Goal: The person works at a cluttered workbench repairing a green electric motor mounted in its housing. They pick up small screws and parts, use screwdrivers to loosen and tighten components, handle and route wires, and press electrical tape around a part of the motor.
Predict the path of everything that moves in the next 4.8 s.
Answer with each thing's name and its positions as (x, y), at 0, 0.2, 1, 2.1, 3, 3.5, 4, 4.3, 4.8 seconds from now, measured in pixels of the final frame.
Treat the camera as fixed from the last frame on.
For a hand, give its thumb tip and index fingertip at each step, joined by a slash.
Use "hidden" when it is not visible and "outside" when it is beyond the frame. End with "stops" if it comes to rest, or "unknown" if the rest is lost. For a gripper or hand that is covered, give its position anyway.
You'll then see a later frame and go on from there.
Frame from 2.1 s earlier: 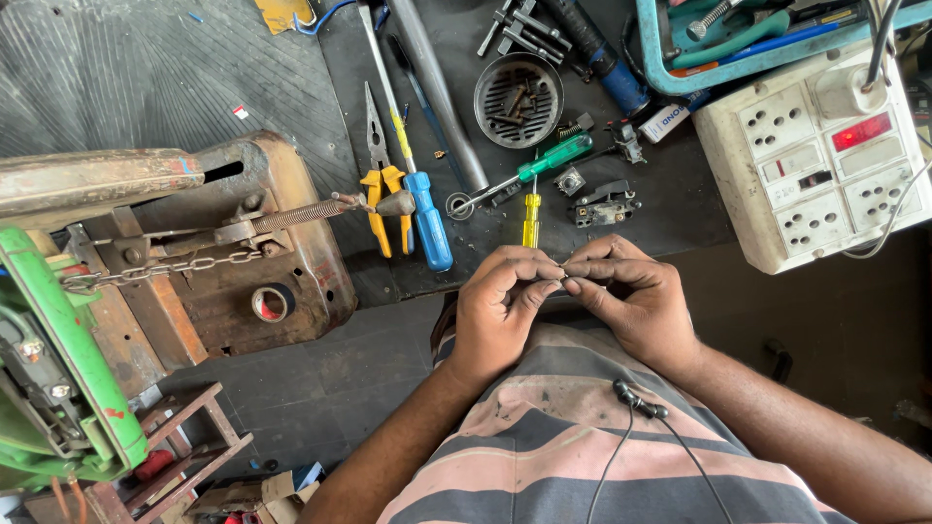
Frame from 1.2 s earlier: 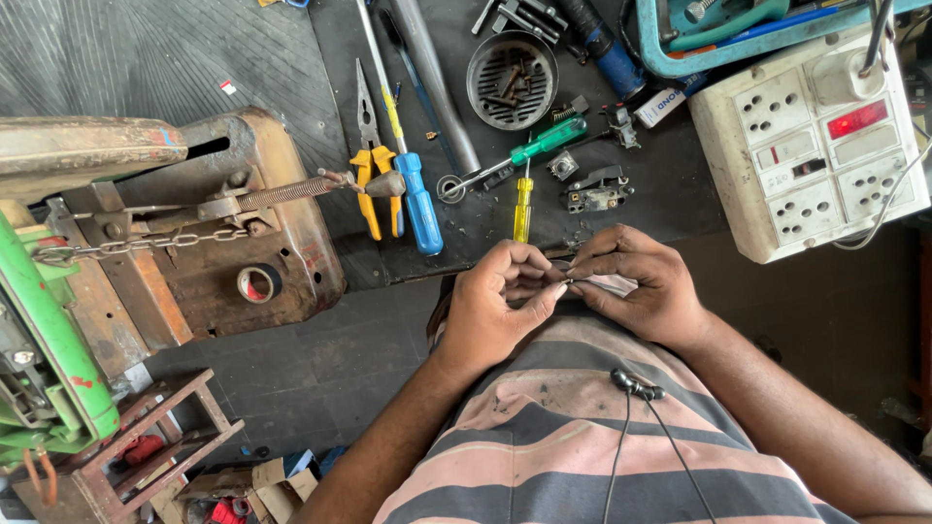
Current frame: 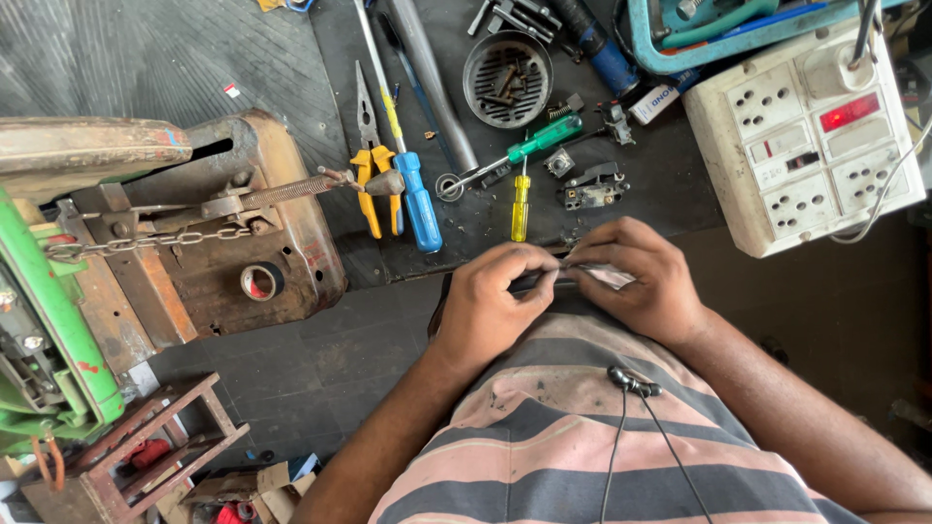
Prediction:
yellow-handled screwdriver: (520, 202) (520, 202) (515, 209) (578, 203) (571, 214) (567, 220) hidden hidden hidden
left hand: (551, 277)/(549, 261) (546, 232)/(546, 219) (517, 232)/(514, 191) (549, 242)/(571, 205) (584, 195)/(584, 183) (562, 227)/(559, 208) (582, 203)/(582, 194) (600, 181)/(597, 174) (599, 174)/(594, 169)
right hand: (581, 271)/(578, 254) (618, 208)/(621, 195) (598, 227)/(599, 195) (584, 224)/(592, 197) (587, 224)/(595, 203) (584, 221)/(599, 205) (582, 221)/(641, 175) (577, 225)/(640, 165) (585, 218)/(637, 159)

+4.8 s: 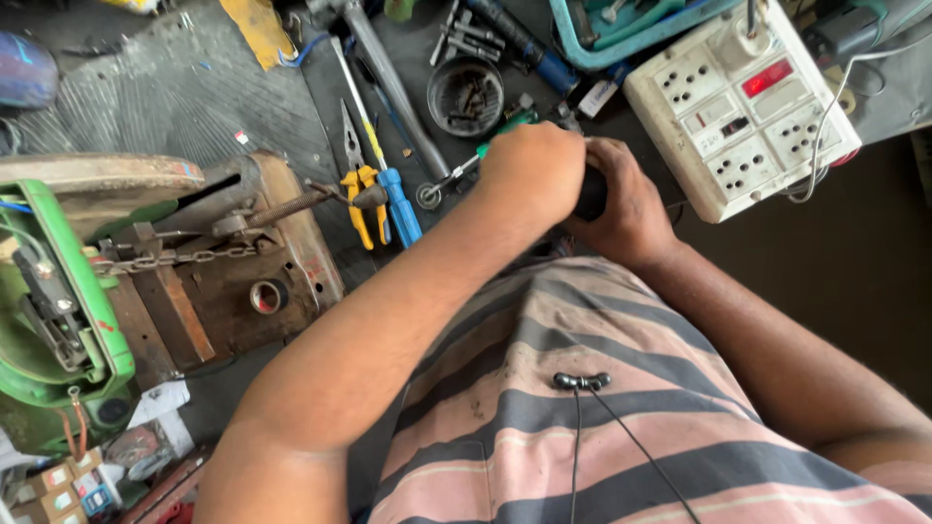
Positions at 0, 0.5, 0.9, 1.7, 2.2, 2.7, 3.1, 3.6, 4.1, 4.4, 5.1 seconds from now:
yellow-handled screwdriver: hidden hidden hidden hidden hidden (490, 211) (476, 206) (478, 198) (481, 191) stops
black switch block: hidden hidden (559, 189) (561, 181) (563, 182) (564, 183) (570, 165) stops
left hand: (561, 166)/(558, 164) (576, 167)/(580, 151) (545, 162)/(549, 153) (530, 206)/(524, 200) (554, 176)/(563, 160) (496, 217)/(489, 199) (484, 218)/(490, 195) (511, 219)/(513, 210) (412, 306)/(411, 293) (292, 414)/(293, 396) outside
right hand: (557, 210)/(587, 145) (553, 218)/(608, 137) (553, 215)/(597, 138) (552, 215)/(586, 149) (551, 216)/(599, 142) (557, 212)/(577, 165) (557, 201)/(558, 188) (547, 194)/(551, 186) (443, 279)/(434, 270) (305, 390)/(299, 387) (36, 500)/(9, 495)

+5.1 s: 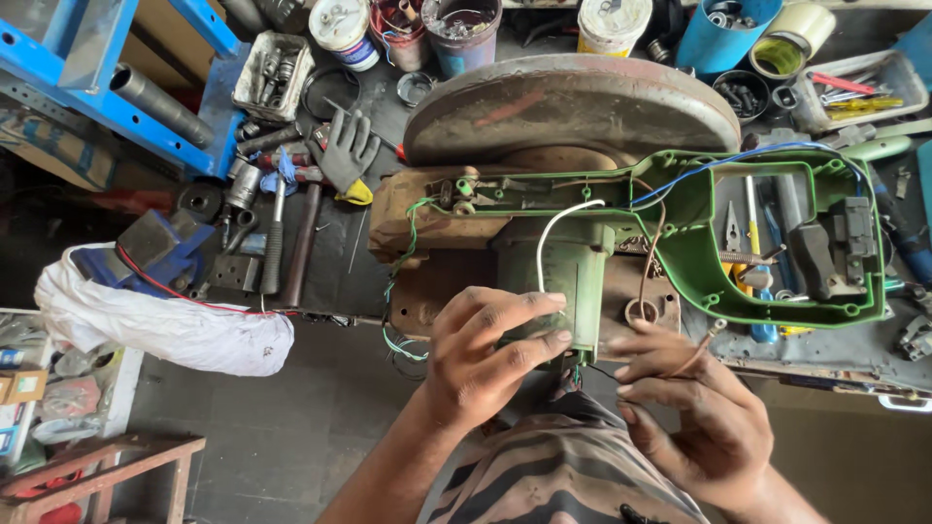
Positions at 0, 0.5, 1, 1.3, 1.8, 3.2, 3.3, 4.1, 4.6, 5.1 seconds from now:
white wire: (548, 233) (552, 227) (562, 237) (563, 246) (564, 247) (569, 239) (570, 238) (592, 257) stops
brown wire with sleeve: (645, 284) (643, 264) (642, 261) (648, 264) (664, 276) (672, 270) (672, 269) (672, 265) (678, 267) (668, 261)
left hand: (554, 337)/(564, 332) (576, 331)/(573, 319) (552, 344)/(542, 326) (545, 347)/(532, 324) (559, 348)/(563, 340) (561, 346)/(577, 332) (567, 346)/(577, 334) (570, 342)/(579, 329) (559, 335)/(576, 334) (576, 348)/(585, 342)
right hand: (626, 406)/(631, 388) (614, 392)/(614, 373) (565, 383)/(572, 365) (562, 396)/(566, 376) (616, 445)/(610, 410) (613, 429)/(615, 398) (616, 403)/(621, 378) (595, 393)/(596, 362) (593, 386)/(587, 352) (605, 383)/(613, 364)

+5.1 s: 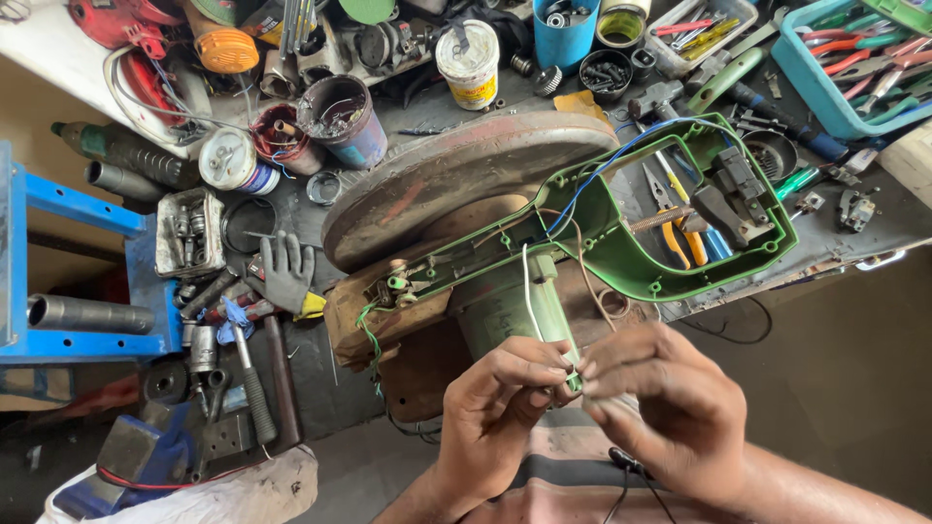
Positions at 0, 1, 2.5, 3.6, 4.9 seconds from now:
small terminal screw: (552, 383) (569, 395) (538, 352) hidden hidden
brown wire with sleeve: (590, 284) (584, 275) (575, 249) (578, 269) (594, 270)
left hand: (552, 391)/(557, 381) (564, 395)/(553, 392) (539, 368)/(529, 345) (560, 380)/(558, 368) (582, 395)/(572, 377)
right hand: (593, 409)/(591, 392) (591, 401)/(579, 381) (549, 360)/(556, 337) (578, 366)/(573, 356) (628, 385)/(622, 359)

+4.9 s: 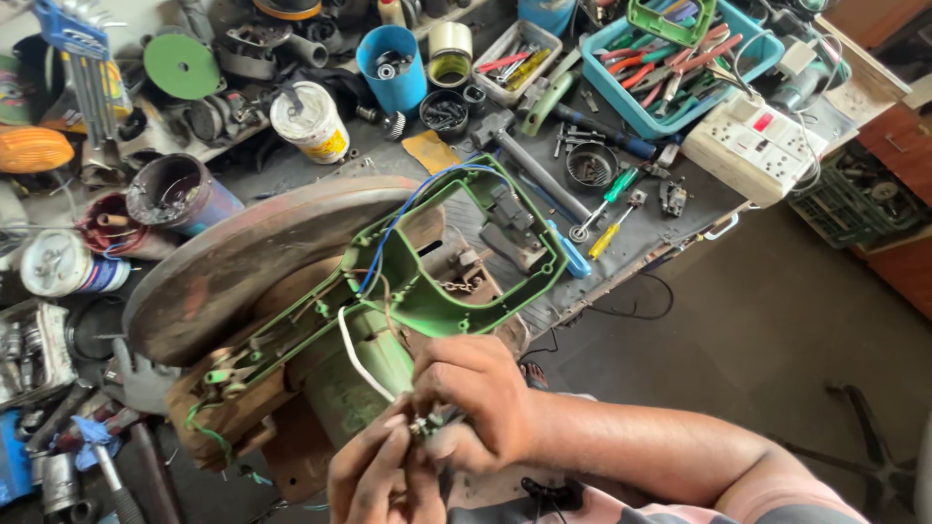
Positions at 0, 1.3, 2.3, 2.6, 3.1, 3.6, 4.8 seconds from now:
green-handled screwdriver: (613, 194) (613, 194) (619, 188) (628, 351) (443, 491) (337, 432) (368, 502)
small terminal screw: hidden hidden hidden (413, 370) (413, 370) hidden (393, 409)
white wire: (354, 358) (319, 388) (333, 362) (344, 368) (344, 368) (344, 334) (346, 356)
brown wire with sleeve: (393, 323) (386, 376) (406, 350) (402, 352) (402, 352) (393, 320) (384, 317)
left hand: (416, 442)/(399, 429) (389, 462)/(377, 458) (421, 424)/(381, 405) (437, 463)/(388, 442) (463, 492)/(447, 471) (395, 415)/(368, 381) (395, 426)/(385, 410)
right hand: (422, 433)/(426, 404) (589, 264)/(590, 265) (643, 193)/(635, 193) (692, 253)/(677, 268) (519, 458)/(496, 435) (462, 401)/(452, 366) (419, 412)/(408, 395)

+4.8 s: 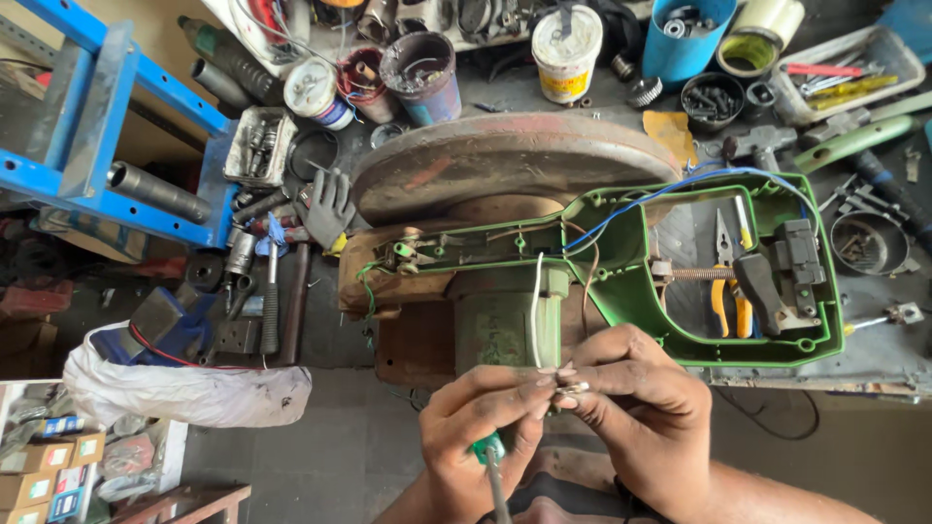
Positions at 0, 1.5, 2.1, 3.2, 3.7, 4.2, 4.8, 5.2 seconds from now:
green-handled screwdriver: (492, 460) (414, 407) (387, 427) (397, 445) (406, 435) (408, 429) (398, 432) (399, 432)
small terminal screw: (559, 393) (533, 359) (545, 357) (545, 359) (534, 361) stops
white wire: (534, 311) (523, 287) stops
brown wire with sleeve: (587, 295) (587, 274) stops
left hand: (538, 403)/(542, 385) (431, 428)/(422, 390) (410, 440)/(392, 407) (409, 460)/(397, 416) (404, 438)/(400, 454) (421, 437)/(395, 409) (423, 429)/(389, 396) (429, 430)/(387, 406)
right hand: (562, 403)/(563, 381) (548, 369)/(536, 349) (557, 366)/(550, 345) (554, 369)/(543, 351) (543, 369)/(533, 354) stops

